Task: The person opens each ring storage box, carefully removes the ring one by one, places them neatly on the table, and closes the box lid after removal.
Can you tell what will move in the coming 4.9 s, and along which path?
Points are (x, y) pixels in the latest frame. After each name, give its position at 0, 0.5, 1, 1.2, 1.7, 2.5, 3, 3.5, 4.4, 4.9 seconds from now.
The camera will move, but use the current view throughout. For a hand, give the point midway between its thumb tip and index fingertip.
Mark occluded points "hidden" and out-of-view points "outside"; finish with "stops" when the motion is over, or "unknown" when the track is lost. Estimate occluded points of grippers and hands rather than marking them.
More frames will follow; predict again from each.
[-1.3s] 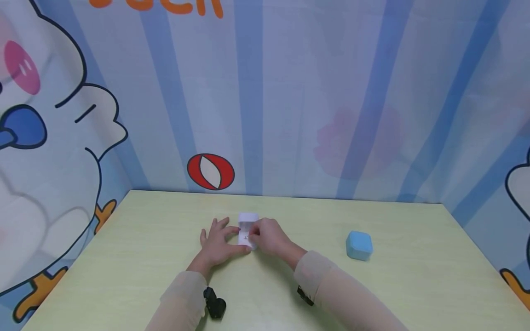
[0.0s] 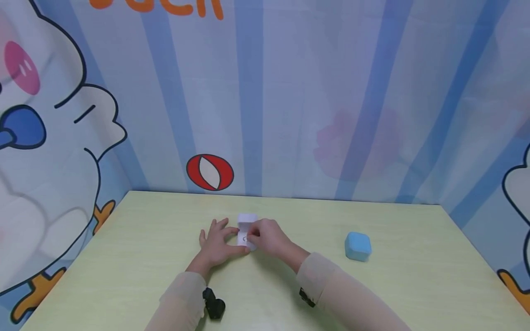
silver ring: (246, 239) (248, 239) (250, 241) (249, 243) (248, 245) (247, 251) (246, 255) (245, 261) (243, 272) (244, 279)
right hand: (249, 233) (251, 233) (254, 236) (254, 236) (249, 240) (248, 244) (251, 249) (249, 254) (247, 263) (248, 268)

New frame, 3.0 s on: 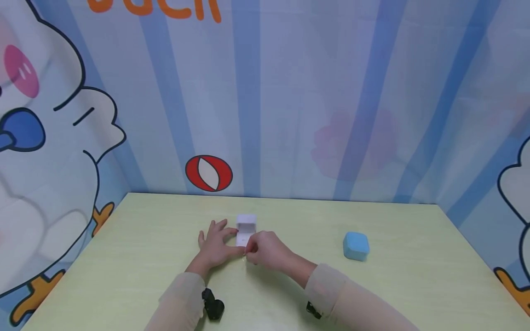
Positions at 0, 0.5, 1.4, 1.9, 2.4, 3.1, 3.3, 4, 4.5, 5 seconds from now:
silver ring: (245, 256) (244, 261) (242, 272) (243, 279) (242, 282) stops
right hand: (249, 249) (247, 255) (246, 263) (247, 268) (247, 270) (248, 275) stops

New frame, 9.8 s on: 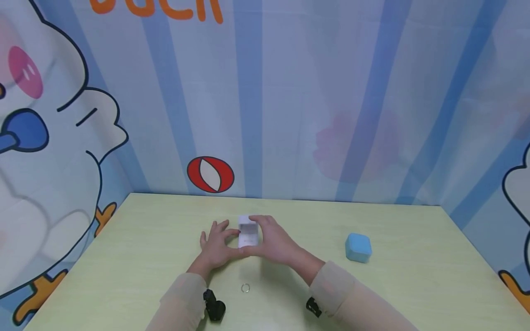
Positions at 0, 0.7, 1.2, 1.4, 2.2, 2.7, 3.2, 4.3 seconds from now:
right hand: (245, 227) (248, 221) (248, 219) (249, 218) stops

